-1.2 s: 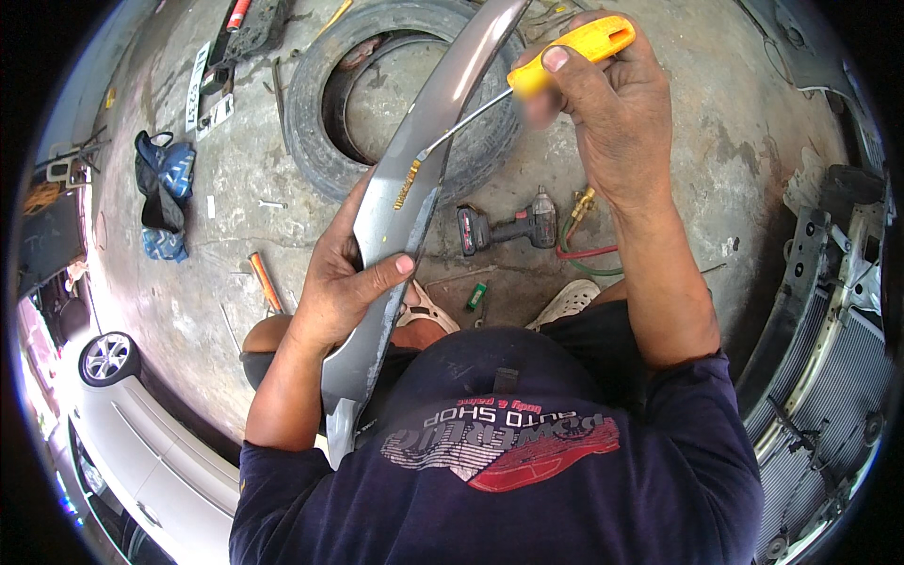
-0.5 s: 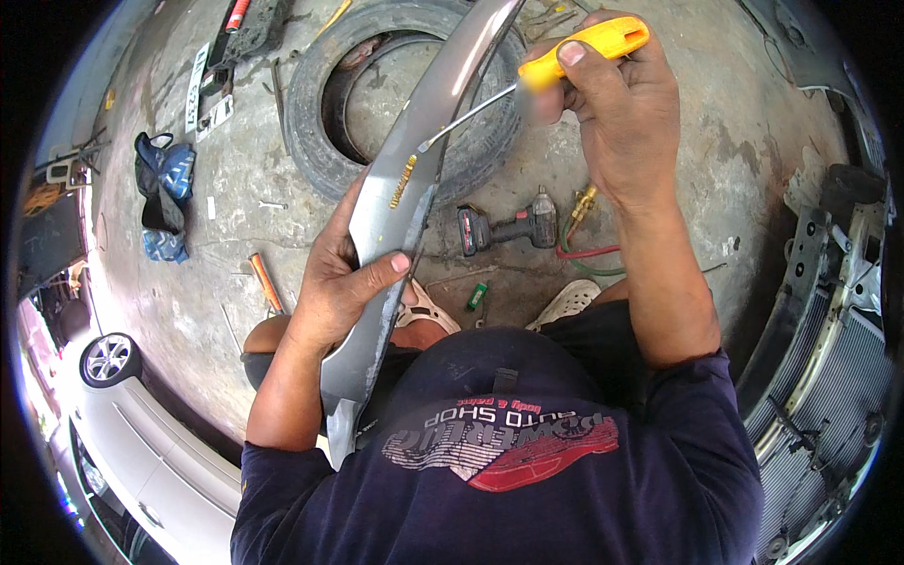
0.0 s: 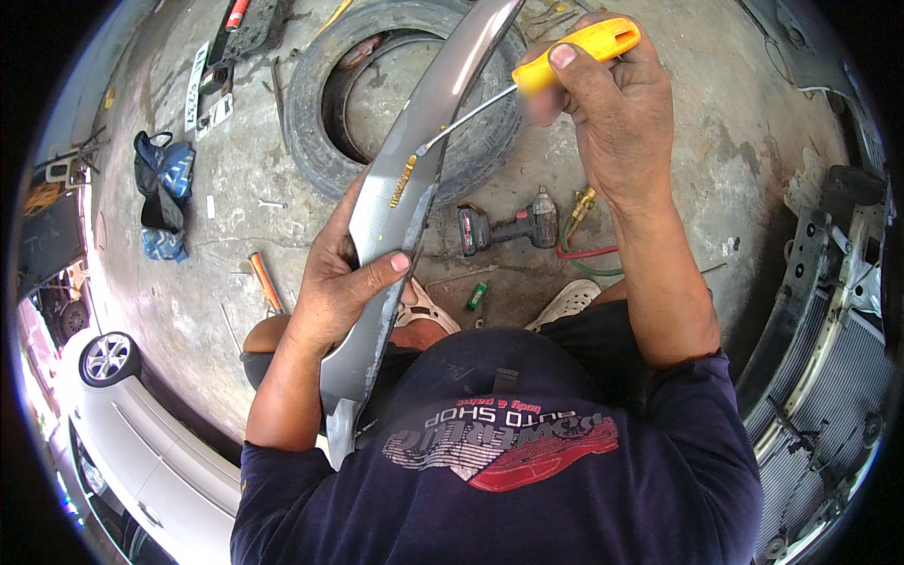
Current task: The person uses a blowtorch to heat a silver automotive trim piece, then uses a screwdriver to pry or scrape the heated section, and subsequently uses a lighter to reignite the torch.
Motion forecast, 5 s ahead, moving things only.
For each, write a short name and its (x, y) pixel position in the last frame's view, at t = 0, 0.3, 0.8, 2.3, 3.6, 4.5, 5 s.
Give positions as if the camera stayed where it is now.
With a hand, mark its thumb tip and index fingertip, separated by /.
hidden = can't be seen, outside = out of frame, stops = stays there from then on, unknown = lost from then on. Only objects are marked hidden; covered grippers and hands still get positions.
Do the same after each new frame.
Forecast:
silver automotive trim piece: (400, 188) (398, 188) (399, 189) (391, 182) (421, 211) (419, 223) (419, 223)
yellow-handled screwdriver: (537, 75) (533, 74) (533, 75) (574, 45) (493, 95) (324, 178) (381, 274)
brass blowtorch with hoses: (583, 205) (583, 205) (583, 205) (583, 205) (583, 205) (609, 169) (600, 172)
left hand: (413, 256)/(377, 176) (412, 258)/(378, 175) (413, 256)/(377, 176) (417, 134)/(400, 115) (425, 131)/(406, 115) (332, 189)/(323, 183) (378, 282)/(379, 276)
right hand: (558, 49)/(574, 40) (555, 50)/(571, 40) (551, 49)/(567, 38) (613, 55)/(608, 52) (493, 115)/(498, 98) (570, 188)/(583, 198) (574, 192)/(581, 205)

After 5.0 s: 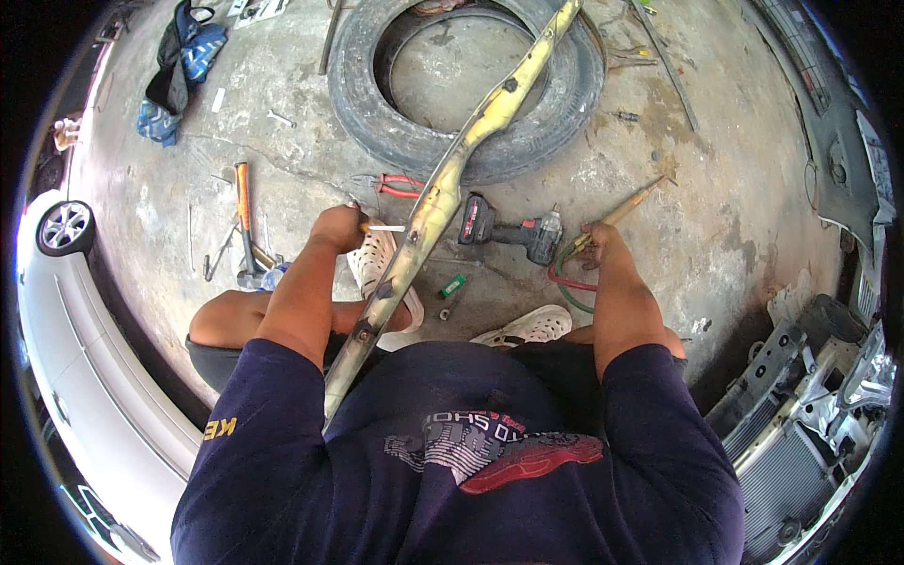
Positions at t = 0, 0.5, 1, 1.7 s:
yellow-handled screwdriver: (367, 227) (446, 286) (458, 296) (346, 177)
brass blowtorch with hoses: (616, 215) (612, 218) (614, 221) (670, 180)
green lighter: (452, 285) (452, 285) (408, 252) (328, 193)
left hand: (362, 235)/(364, 229) (433, 280)/(437, 275) (448, 289)/(446, 285) (340, 192)/(335, 187)
right hand: (583, 222)/(583, 237) (577, 227)/(585, 237) (583, 234)/(599, 234) (637, 183)/(644, 183)

